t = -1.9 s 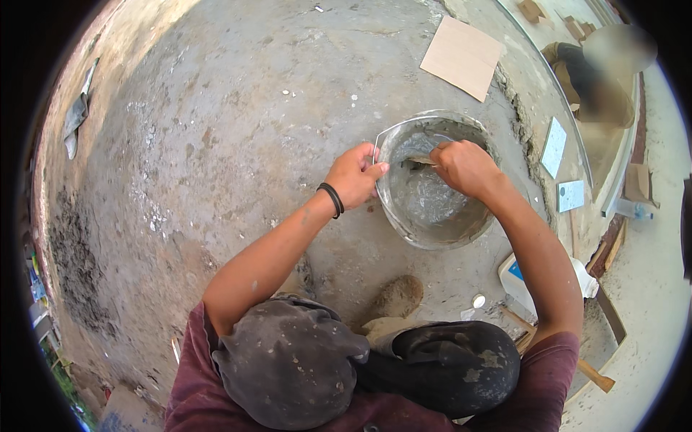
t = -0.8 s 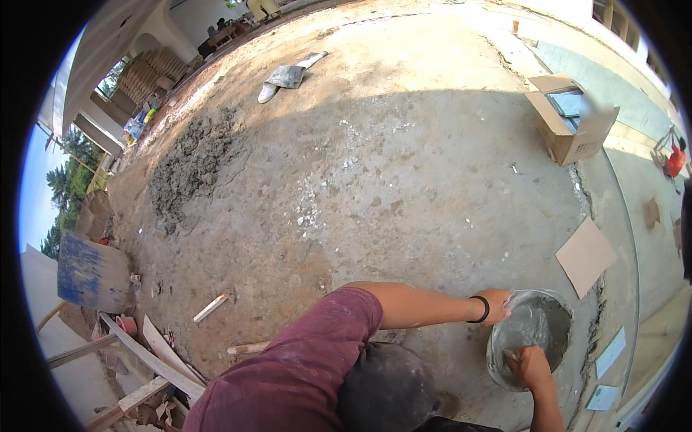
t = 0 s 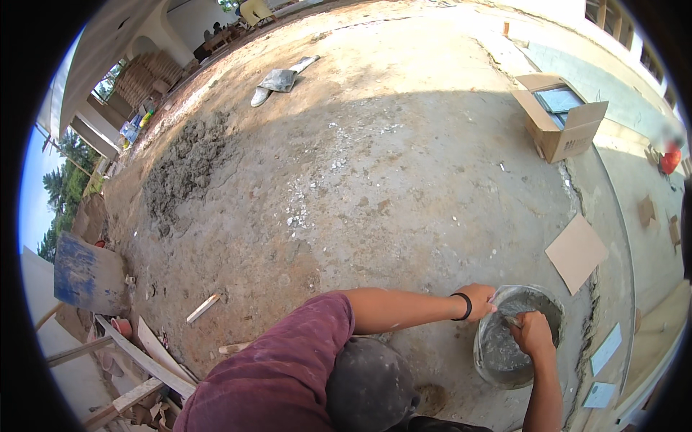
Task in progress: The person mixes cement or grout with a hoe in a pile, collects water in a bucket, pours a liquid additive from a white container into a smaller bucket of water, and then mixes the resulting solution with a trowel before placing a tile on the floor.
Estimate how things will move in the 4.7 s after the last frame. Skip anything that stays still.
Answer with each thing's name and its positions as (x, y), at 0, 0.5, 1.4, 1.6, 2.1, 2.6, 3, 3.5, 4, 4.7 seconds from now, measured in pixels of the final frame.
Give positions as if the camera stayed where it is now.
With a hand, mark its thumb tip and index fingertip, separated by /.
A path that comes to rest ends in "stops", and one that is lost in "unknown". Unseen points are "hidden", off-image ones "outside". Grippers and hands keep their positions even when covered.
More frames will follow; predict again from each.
flat wooden stirring stick: (510, 322) (496, 347) (533, 330) (499, 359) (514, 352) (530, 337) (519, 317) (511, 334) (512, 328) (520, 345)
right hand: (514, 331)/(519, 329) (504, 354)/(509, 352) (536, 342)/(536, 343) (508, 363)/(509, 365) (522, 365)/(522, 369) (534, 350)/(534, 354) (519, 330)/(527, 335) (516, 340)/(520, 346) (513, 344)/(520, 350) (521, 356)/(523, 363)

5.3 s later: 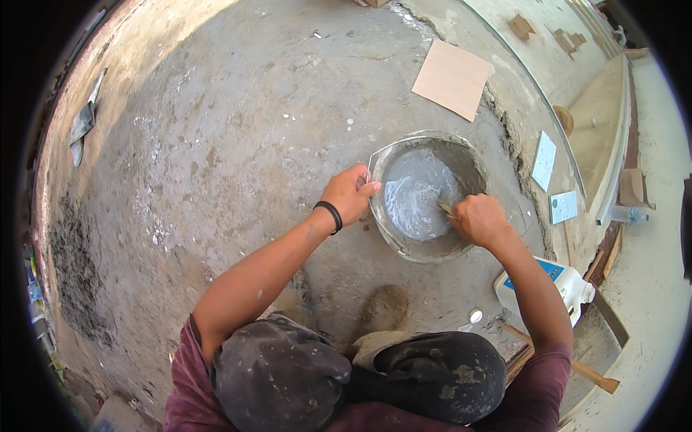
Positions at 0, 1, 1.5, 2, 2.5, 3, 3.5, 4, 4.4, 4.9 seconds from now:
flat wooden stirring stick: (447, 208) (425, 171) (408, 202) (418, 220) (429, 189) (440, 184) (422, 171) (412, 213) (452, 192) (428, 165)
right hand: (451, 218)/(462, 219) (433, 182)/(446, 181) (418, 209)/(430, 205) (430, 226)/(443, 224) (438, 205)/(452, 205) (443, 201)/(456, 203) (429, 181)/(442, 178) (435, 218)/(437, 216) (471, 203)/(471, 199) (448, 176)/(446, 172)

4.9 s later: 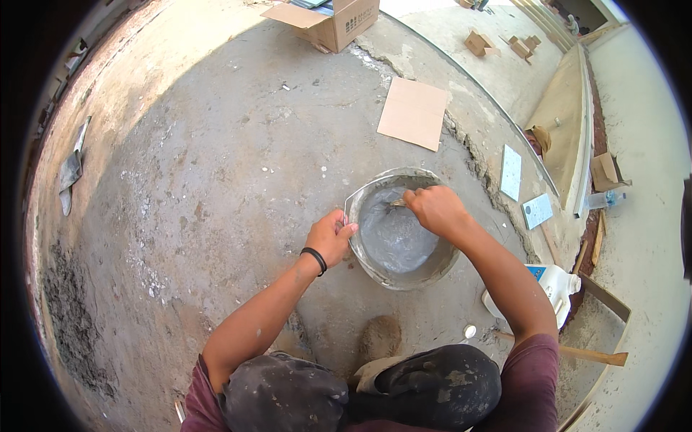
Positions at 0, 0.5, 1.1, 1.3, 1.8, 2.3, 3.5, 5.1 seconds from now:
flat wooden stirring stick: (398, 202) (381, 223) (387, 236) (414, 207) (400, 210) (389, 237) (397, 255) (421, 199)
left hand: (355, 226)/(345, 230) (352, 226)/(345, 228) (358, 224)/(348, 228) (360, 223)/(351, 225) (360, 223)/(350, 226) (360, 222)/(351, 224) (361, 222)/(351, 223) (367, 216)/(360, 215)
right hand: (417, 209)/(415, 205) (396, 227)/(400, 222) (399, 239)/(407, 234) (424, 215)/(432, 212) (413, 217)/(421, 216) (401, 242)/(410, 239) (411, 257)/(421, 253) (428, 201)/(436, 201)

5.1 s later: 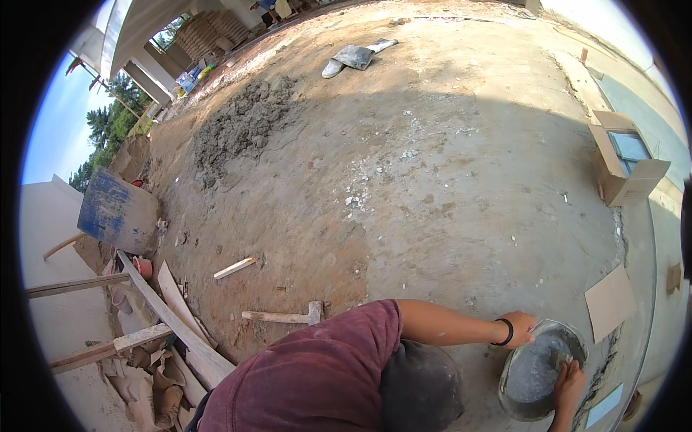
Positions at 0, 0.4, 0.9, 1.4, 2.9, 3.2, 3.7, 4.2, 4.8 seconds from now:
flat wooden stirring stick: (562, 363) (524, 365) (521, 375) (542, 379) (521, 359) (558, 369) (554, 350) (525, 359) (524, 359)
left hand: (532, 339)/(528, 334) (523, 341)/(518, 336) (520, 329)/(516, 327) (514, 325)/(511, 324) (514, 327)/(509, 324) stops
right hand: (564, 369)/(566, 374) (530, 371)/(534, 376) (518, 386)/(521, 387) (537, 392)/(538, 393) (520, 370)/(523, 369) (554, 377)/(556, 379) (554, 360)/(556, 363) (521, 371)/(525, 371) (522, 370)/(525, 371)

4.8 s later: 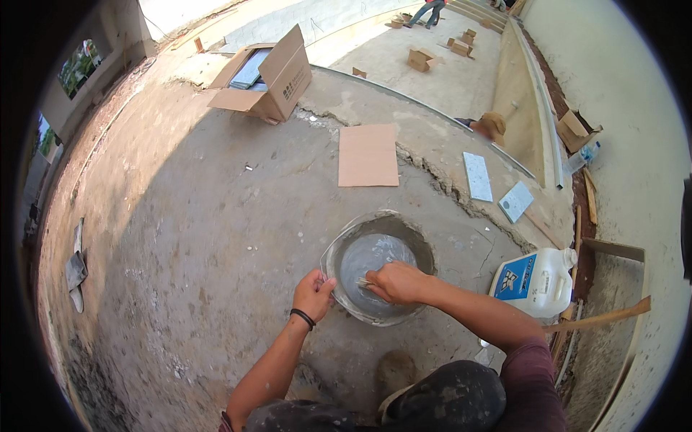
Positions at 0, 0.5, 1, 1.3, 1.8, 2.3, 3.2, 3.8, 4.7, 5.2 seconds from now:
flat wooden stirring stick: (363, 283) (389, 290) (397, 258) (358, 276) (387, 292) (404, 255) (371, 273) (399, 283) (451, 331) (448, 355)
left hand: (333, 280)/(329, 283) (334, 280)/(331, 284) (332, 281)/(329, 284) (333, 281)/(329, 284) (336, 281)/(331, 286) (337, 280)/(331, 284) (337, 279)/(331, 284) (336, 279)/(329, 285) (303, 266)/(297, 267) (308, 259)/(300, 259)
right hand: (374, 288)/(378, 283) (399, 297)/(402, 291) (408, 263)/(414, 259) (367, 282)/(371, 278) (396, 298)/(402, 293) (409, 262)/(415, 257) (382, 275)/(388, 269) (415, 284)/(425, 285) (471, 349)/(462, 350) (478, 347)/(486, 336)

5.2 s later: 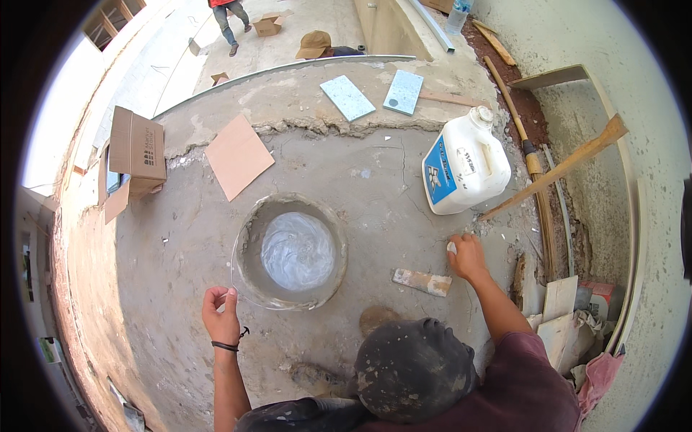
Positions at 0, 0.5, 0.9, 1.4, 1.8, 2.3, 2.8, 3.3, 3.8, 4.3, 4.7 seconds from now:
white plastic jug with blue label: (465, 164) (465, 164) (465, 164) (456, 164) (460, 175) (459, 188) (458, 191) (461, 191) (460, 194) (461, 189) (467, 211)
small white screw cap: (451, 247) (495, 110) (481, 112) (479, 110) hidden hidden hidden hidden hidden hidden hidden
left hand: (231, 290)/(228, 294) (249, 281)/(239, 280) (251, 291)/(246, 292) (247, 294)/(244, 293) outside/(213, 431) outside (168, 127)/(155, 174) (187, 116)/(167, 163) (213, 93)/(185, 138) (199, 95)/(175, 139) (195, 115)/(170, 165)
right hand: (451, 254)/(453, 239) (496, 123)/(503, 113) (486, 123)/(478, 101) (488, 124)/(478, 102) (487, 141)/(483, 123) (480, 159)/(490, 151) (479, 166)/(492, 160) (482, 166)/(494, 160) (482, 168)/(495, 159) (483, 150)/(494, 157) (488, 181)/(495, 195)

